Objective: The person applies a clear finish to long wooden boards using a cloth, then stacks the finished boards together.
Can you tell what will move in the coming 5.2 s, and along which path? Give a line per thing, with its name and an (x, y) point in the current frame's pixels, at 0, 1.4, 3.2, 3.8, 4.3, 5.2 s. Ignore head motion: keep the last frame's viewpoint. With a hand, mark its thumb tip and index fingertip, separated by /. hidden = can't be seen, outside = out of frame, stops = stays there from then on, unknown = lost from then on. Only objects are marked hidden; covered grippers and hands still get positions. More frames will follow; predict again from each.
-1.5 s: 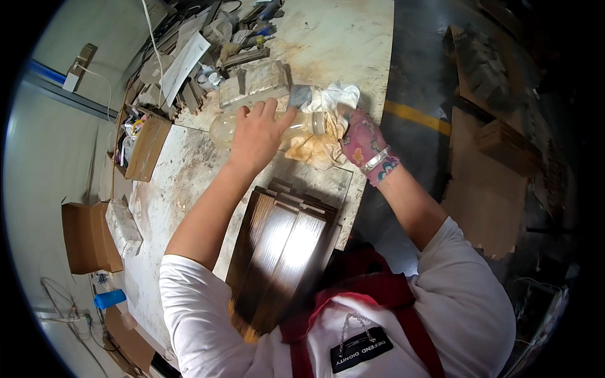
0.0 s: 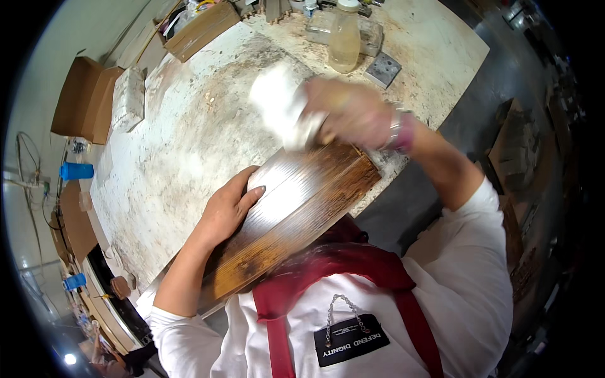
stained white cloth: (285, 106) (308, 53) stops
wide stack of brown wooden boards: (298, 222) (298, 222) (298, 222) (298, 222) (278, 218) (263, 208)
narrow bundle of brown wooden boards: (269, 184) (269, 184) (264, 218) (249, 197) (223, 178) (223, 178)
left hand: (262, 190)/(254, 168) (142, 312)/(140, 306) (137, 293)/(153, 287) (127, 284)/(144, 278) (153, 319)/(169, 310) (157, 302)/(173, 293)
right hand: (328, 122)/(312, 119) (362, 117)/(349, 90) (349, 88)/(340, 87) (332, 75)/(333, 91) (379, 125)/(375, 121) (371, 120)/(375, 122)

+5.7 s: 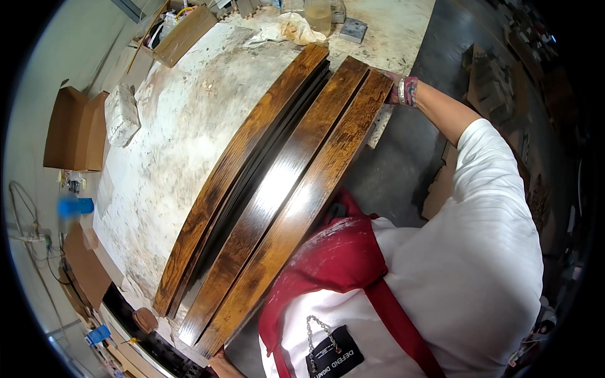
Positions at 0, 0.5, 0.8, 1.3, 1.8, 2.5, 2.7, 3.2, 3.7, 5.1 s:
wide stack of brown wooden boards: (291, 194) (277, 246) stops
narrow bundle of brown wooden boards: (230, 163) (230, 163) (230, 163) (246, 193) (239, 195) (246, 211) (306, 244) (329, 226) stops
left hand: (188, 322)/(204, 311) (182, 351)/(194, 337) (155, 323)/(169, 308) (157, 304)/(169, 296) (161, 303)/(171, 299) (158, 346)/(168, 341) (193, 366)/(199, 358) (168, 376)/(167, 364) (165, 296)/(173, 297) (158, 344)/(169, 339)
right hand: (364, 67)/(360, 77) (377, 38)/(368, 51) (344, 17)/(337, 22) (338, 34)/(332, 35) (340, 38)/(332, 46) (380, 9)/outside (402, 15)/(390, 19) (390, 4)/(380, 8) (324, 59)/(321, 65) (338, 20)/(336, 32)

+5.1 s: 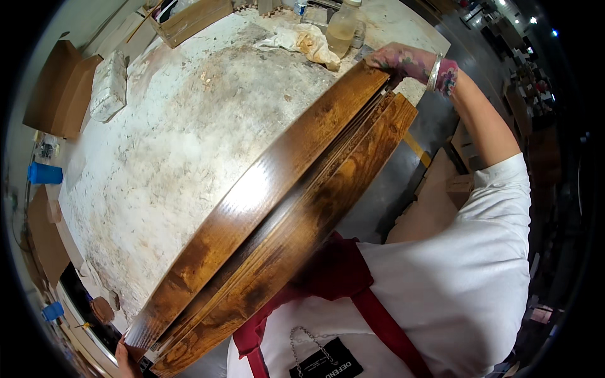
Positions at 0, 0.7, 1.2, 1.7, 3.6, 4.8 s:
wide stack of brown wooden boards: (295, 206) (295, 206) hidden hidden (283, 229) (192, 317)
narrow bundle of brown wooden boards: (302, 241) (302, 241) (302, 241) (302, 241) (282, 181) (152, 254)
narrow bundle of brown wooden boards: (255, 189) (243, 249) (252, 265) (296, 242) (247, 156) (126, 200)
left hand: (118, 343)/(128, 338) (125, 346)/(131, 332) (127, 352)/(143, 341) (134, 250)/(155, 231) (303, 116)/(301, 129) (174, 334)/(170, 335)
right hand: (371, 56)/(361, 64) (412, 60)/(394, 61) (401, 60)/(373, 63) (406, 69)/(372, 76) (375, 116)/(362, 111) (134, 265)/(143, 255)

